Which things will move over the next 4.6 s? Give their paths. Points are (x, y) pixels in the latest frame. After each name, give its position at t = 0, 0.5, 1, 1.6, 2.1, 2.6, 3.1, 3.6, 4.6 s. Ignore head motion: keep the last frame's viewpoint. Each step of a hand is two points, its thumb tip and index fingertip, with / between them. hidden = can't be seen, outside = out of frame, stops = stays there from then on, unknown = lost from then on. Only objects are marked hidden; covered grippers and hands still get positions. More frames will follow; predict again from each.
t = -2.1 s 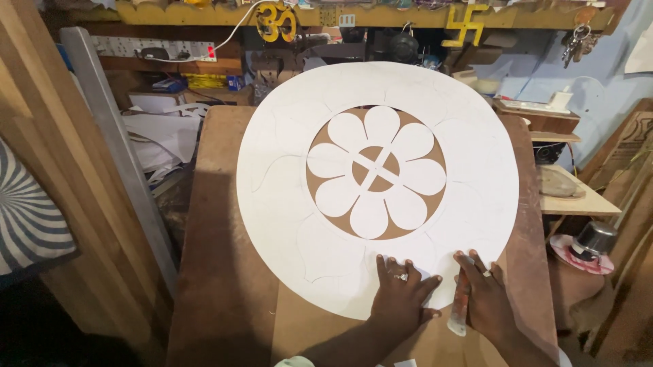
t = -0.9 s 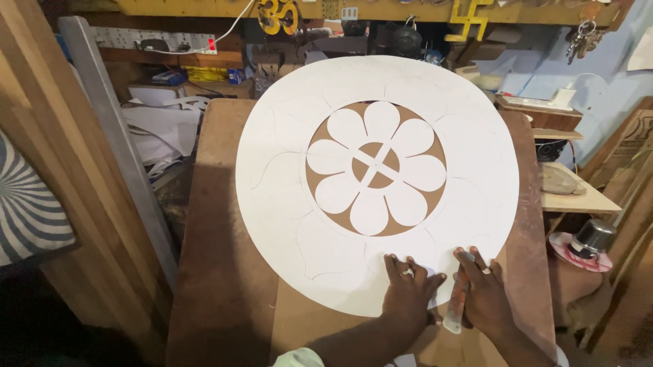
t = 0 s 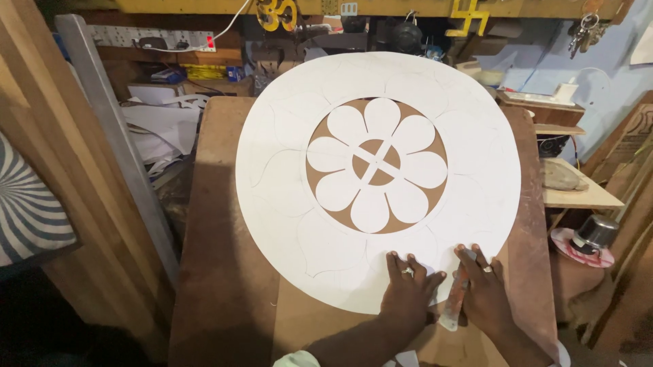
round white paper flower stencil: (377, 162) (377, 162) (377, 162) (377, 162) (377, 162) (379, 170) (382, 170) (373, 170) (344, 193)
flat metal cutting knife: (456, 292) (455, 292) (457, 292) (457, 293) (456, 293) (465, 301) (469, 302) (469, 292) (503, 265)
left hand: (437, 321)/(442, 271) (437, 317)/(431, 265) (438, 316)/(427, 266) (437, 317)/(442, 277) (450, 322)/(451, 282) (428, 299)/(426, 262) (425, 293)/(421, 258) (424, 292)/(418, 256) (429, 288)/(427, 254)
right hand: (464, 278)/(459, 251) (464, 279)/(460, 251) (461, 279)/(462, 252) (469, 282)/(463, 251) (467, 283)/(462, 253) (467, 289)/(467, 260) (468, 290)/(470, 259) (465, 277)/(467, 248) (466, 259)/(463, 258)

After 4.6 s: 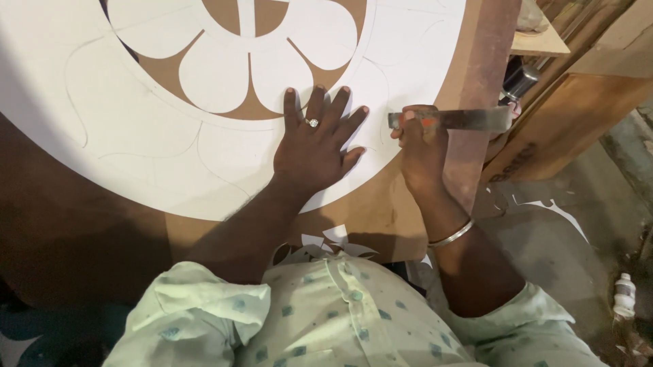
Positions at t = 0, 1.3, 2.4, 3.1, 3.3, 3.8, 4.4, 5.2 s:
flat metal cutting knife: (449, 119) (447, 106) (443, 103) (441, 105) (439, 106) (437, 107) (432, 108) (427, 112)
left hand: (363, 152)/(364, 109) (361, 149)/(361, 105) (359, 149)/(358, 103) (359, 147)/(356, 102) stops
right hand: (408, 113)/(404, 112) (406, 106)/(397, 110) (400, 107)/(393, 111) (398, 109)/(391, 116) (397, 111)/(391, 116) (393, 113)/(389, 117) (389, 117)/(386, 121) (385, 124)/(385, 127)

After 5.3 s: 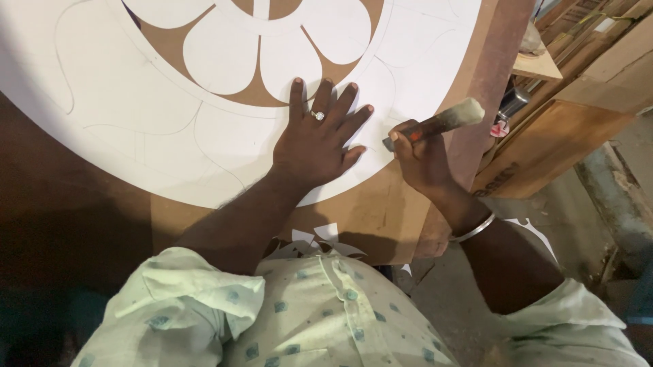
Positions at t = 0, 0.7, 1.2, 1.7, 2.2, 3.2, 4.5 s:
round white paper flower stencil: (261, 2) outside outside outside (456, 74) (472, 108) (481, 141)
flat metal cutting knife: (434, 125) (436, 131) (410, 144) (397, 193) (387, 213) (367, 216) (367, 225)
left hand: (363, 150)/(367, 105) (363, 152)/(370, 109) (360, 184)/(359, 109) (324, 186)/(335, 100) (284, 107)/(311, 28) (308, 153)/(312, 97) (330, 177)/(345, 127)
right hand: (393, 134)/(393, 137) (395, 148)/(393, 145) (405, 126)/(409, 95) (397, 177)/(392, 148) (371, 184)/(365, 160) (355, 191)/(356, 168) (358, 200)/(362, 175)

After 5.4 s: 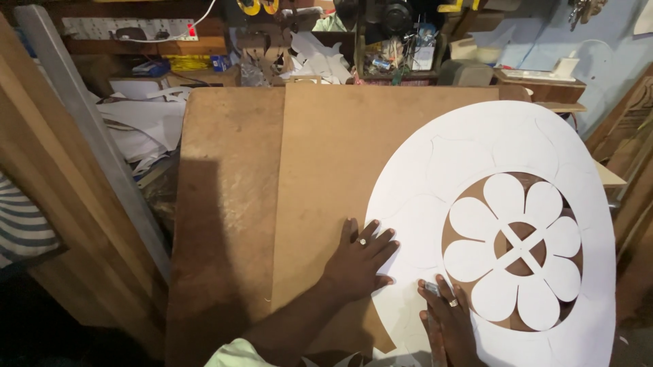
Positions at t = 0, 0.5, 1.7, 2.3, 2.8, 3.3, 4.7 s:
flat metal cutting knife: (436, 331) (437, 330) (437, 332) (437, 331) (437, 331) (439, 330) (463, 234)
left hand: (391, 284)/(393, 243) (391, 281)/(395, 243) (384, 264)/(387, 229) (388, 273)/(392, 232) (382, 280)/(391, 242) (368, 272)/(370, 228) (399, 292)/(399, 239)
right hand: (426, 309)/(421, 290) (427, 309)/(422, 288) (424, 310)/(423, 288) (425, 310)/(423, 289) (427, 311)/(424, 289) (424, 311)/(424, 286) (426, 234)/(426, 237)

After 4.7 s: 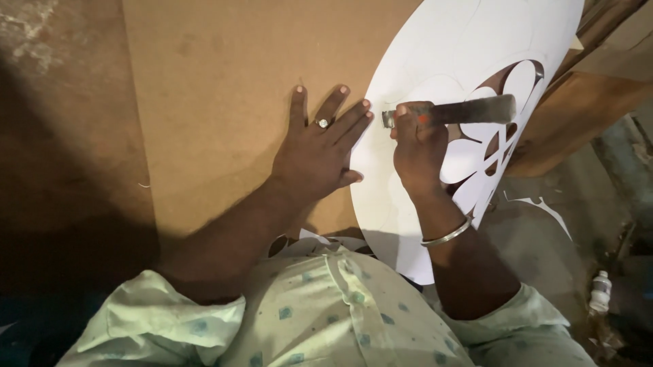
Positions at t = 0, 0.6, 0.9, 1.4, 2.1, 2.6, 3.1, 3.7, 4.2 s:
flat metal cutting knife: (450, 113) (448, 113) (448, 112) (447, 108) (444, 102) (442, 102) (438, 105) (434, 112) (430, 117)
right hand: (402, 110)/(398, 114) (401, 108)/(397, 113) (401, 107)/(396, 112) (400, 106)/(396, 111) (396, 103)/(392, 110) (394, 105)/(390, 112) (391, 109)/(387, 117) (388, 116)/(385, 122) (385, 121)/(384, 128)

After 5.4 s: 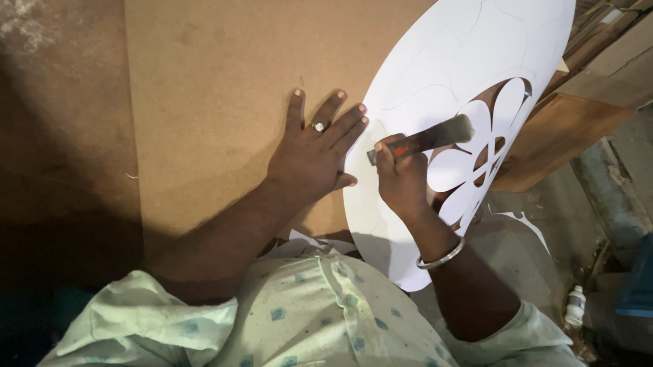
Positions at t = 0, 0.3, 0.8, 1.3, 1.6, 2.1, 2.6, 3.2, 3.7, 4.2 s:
round white paper flower stencil: (489, 162) (489, 162) (500, 171) (500, 170) (499, 169) (498, 174) (493, 160) (489, 138) (466, 135) (477, 108)
flat metal cutting knife: (420, 142) (426, 149) (427, 193) (413, 185) (413, 184) (416, 189) (391, 185) (386, 215) (434, 243) (424, 240)
left hand: (352, 185)/(362, 120) (352, 185)/(365, 119) (373, 193)/(371, 130) (384, 173)/(355, 133) (381, 168)/(373, 151) (375, 148)/(365, 139) (351, 141)/(347, 134) (323, 118)/(327, 117) (309, 95)/(313, 95) (310, 47)/(315, 41)
right hand: (380, 145)/(379, 149) (385, 150)/(385, 151) (425, 155)/(428, 133) (408, 151)/(410, 130) (408, 150)/(410, 130) (402, 151)/(403, 130) (381, 151)/(380, 129) (359, 196)/(346, 176) (406, 226)/(390, 211) (394, 207)/(386, 189)

